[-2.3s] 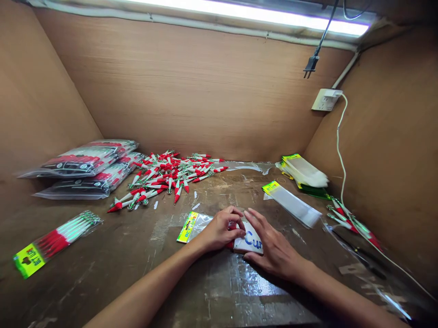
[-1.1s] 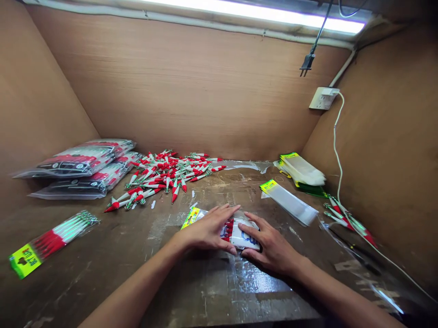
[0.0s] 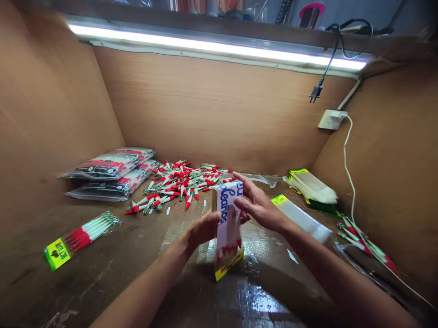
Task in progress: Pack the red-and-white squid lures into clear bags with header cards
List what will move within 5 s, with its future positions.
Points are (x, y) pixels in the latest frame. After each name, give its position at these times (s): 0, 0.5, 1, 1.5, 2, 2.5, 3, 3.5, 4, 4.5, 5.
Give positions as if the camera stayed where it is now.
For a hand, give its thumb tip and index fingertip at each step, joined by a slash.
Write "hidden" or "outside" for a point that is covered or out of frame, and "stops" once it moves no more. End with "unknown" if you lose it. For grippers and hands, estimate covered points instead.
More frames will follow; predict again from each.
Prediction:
clear lure bag with yellow header card: (229, 248) (229, 261) (228, 245) (245, 226) (247, 226) (249, 227) (250, 228) (252, 236) (251, 231) (230, 248) (238, 247)
white cardboard sleeve with blue lettering: (229, 211) (237, 196) (278, 207) stops
left hand: (220, 214)/(242, 211) (228, 215)/(246, 213) (221, 202)/(238, 191) (248, 218)/(249, 223) (249, 220)/(243, 224) (245, 222)/(240, 223) (245, 222)/(240, 225) (249, 229)/(245, 231) (248, 223)/(245, 226) (232, 230)/(233, 223) (237, 267)/(241, 231)
right hand: (236, 199)/(234, 174) (243, 180)/(242, 174) (250, 226)/(243, 221) (252, 225)/(247, 224) (254, 223)/(252, 225) (254, 224)/(252, 222) (252, 230)/(247, 224) (253, 231)/(249, 225) (265, 215)/(262, 209) (255, 230)/(250, 231) (253, 235)/(246, 234)

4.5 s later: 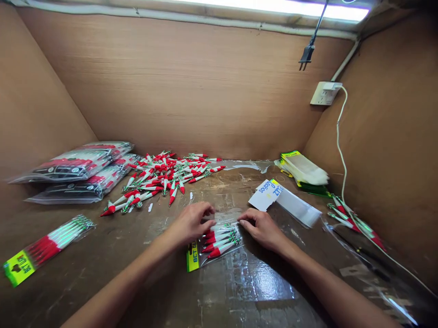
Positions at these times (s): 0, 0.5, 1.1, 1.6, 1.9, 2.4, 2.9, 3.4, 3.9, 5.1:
clear lure bag with yellow header card: (215, 243) (223, 242) (220, 241) (223, 243) (221, 244) (212, 253) (212, 252) (207, 253) (207, 237) (213, 241)
left hand: (216, 225)/(218, 217) (223, 263)/(226, 225) unknown
right hand: (241, 222)/(237, 223) (239, 228)/(231, 227) (240, 238)/(238, 241) (237, 234)/(233, 233) (234, 237)/(230, 233) (235, 238)/(231, 232) (235, 237)/(229, 230) (229, 227)/(230, 233) (221, 209)/(219, 210) (220, 213)/(221, 217)

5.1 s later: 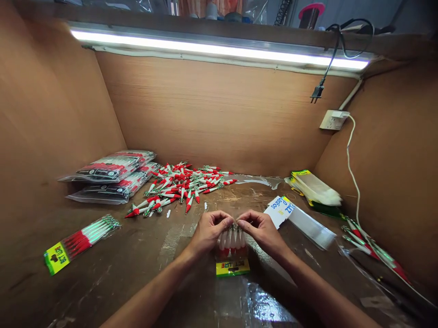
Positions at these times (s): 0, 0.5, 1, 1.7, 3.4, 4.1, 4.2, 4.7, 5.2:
clear lure bag with yellow header card: (232, 248) (234, 264) (239, 269) (230, 274) (233, 260) (231, 258) (231, 257) (235, 269) (235, 272)
left hand: (235, 220)/(235, 224) (236, 226)/(237, 230) (237, 229)/(237, 225) (236, 235)/(236, 234) (235, 225)/(234, 217) (233, 224)/(231, 216) (233, 224)/(232, 216) (235, 234)/(236, 227) (235, 237)/(237, 228)
right hand: (239, 221)/(239, 226) (240, 226)/(238, 228) (243, 224)/(241, 211) (235, 210)/(235, 215) (304, 262)/(296, 256) (266, 219)/(260, 211) (259, 222)/(253, 212) (238, 235)/(239, 239) (240, 237)/(239, 239)

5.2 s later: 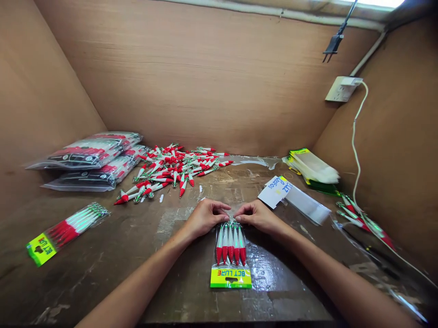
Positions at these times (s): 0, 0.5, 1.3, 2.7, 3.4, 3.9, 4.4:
left hand: (230, 219)/(232, 210) (226, 218)/(228, 214) (234, 233)/(231, 219) (232, 250)/(234, 237) (227, 256)/(233, 236) (226, 257)/(233, 237) (228, 216)/(229, 213)
right hand: (236, 219)/(235, 220) (238, 216)/(238, 218) (237, 218)/(236, 220) (251, 243)/(239, 242) (247, 229)/(246, 232) (252, 226)/(247, 225) (248, 226)/(249, 224)

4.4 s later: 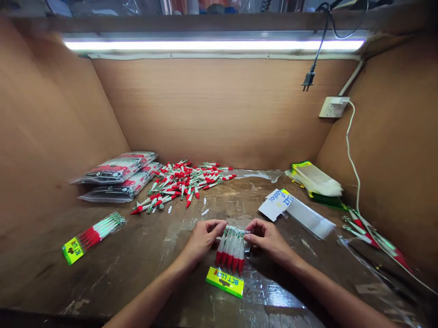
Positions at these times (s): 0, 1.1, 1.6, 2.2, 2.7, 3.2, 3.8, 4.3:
clear lure bag with yellow header card: (229, 258) (120, 247) stops
white cardboard sleeve with blue lettering: (275, 205) (260, 212) (220, 212) (212, 222) (210, 223) (210, 225) (207, 226) (209, 221)
red-and-white squid lure: hidden hidden hidden hidden hidden hidden (171, 174) (225, 203)
left hand: (226, 225)/(229, 224) (215, 234)/(207, 203) (215, 234)/(216, 195) (207, 241)/(210, 210) (205, 241)/(206, 215) (206, 243)/(208, 214) (206, 242)/(207, 212) (203, 238)/(209, 207)
right hand: (244, 236)/(247, 234) (268, 210)/(260, 204) unknown

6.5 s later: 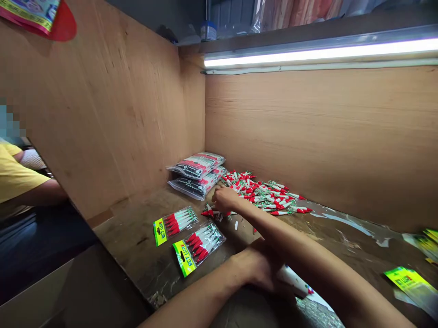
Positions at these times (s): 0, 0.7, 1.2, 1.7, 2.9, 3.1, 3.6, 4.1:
white cardboard sleeve with blue lettering: (296, 282) (296, 283) (296, 285) (286, 285) (314, 275) (314, 275) (314, 281) (317, 292)
red-and-white squid lure: hidden hidden hidden (210, 182) (347, 278) (346, 279) (337, 294) (330, 300)
left hand: (307, 301)/(312, 244) (307, 308)/(309, 248) (306, 307)/(314, 255) (301, 309)/(308, 260) (299, 290)/(310, 245) (299, 291)/(310, 245) (308, 305)/(318, 252) (307, 320)/(317, 261)
right hand: (217, 203)/(218, 202) (225, 199)/(229, 202) (217, 188)/(217, 187) (209, 187)/(212, 185) (367, 285)/(358, 295) (365, 284)/(361, 302) (339, 296)/(330, 293) (327, 257)/(316, 254)

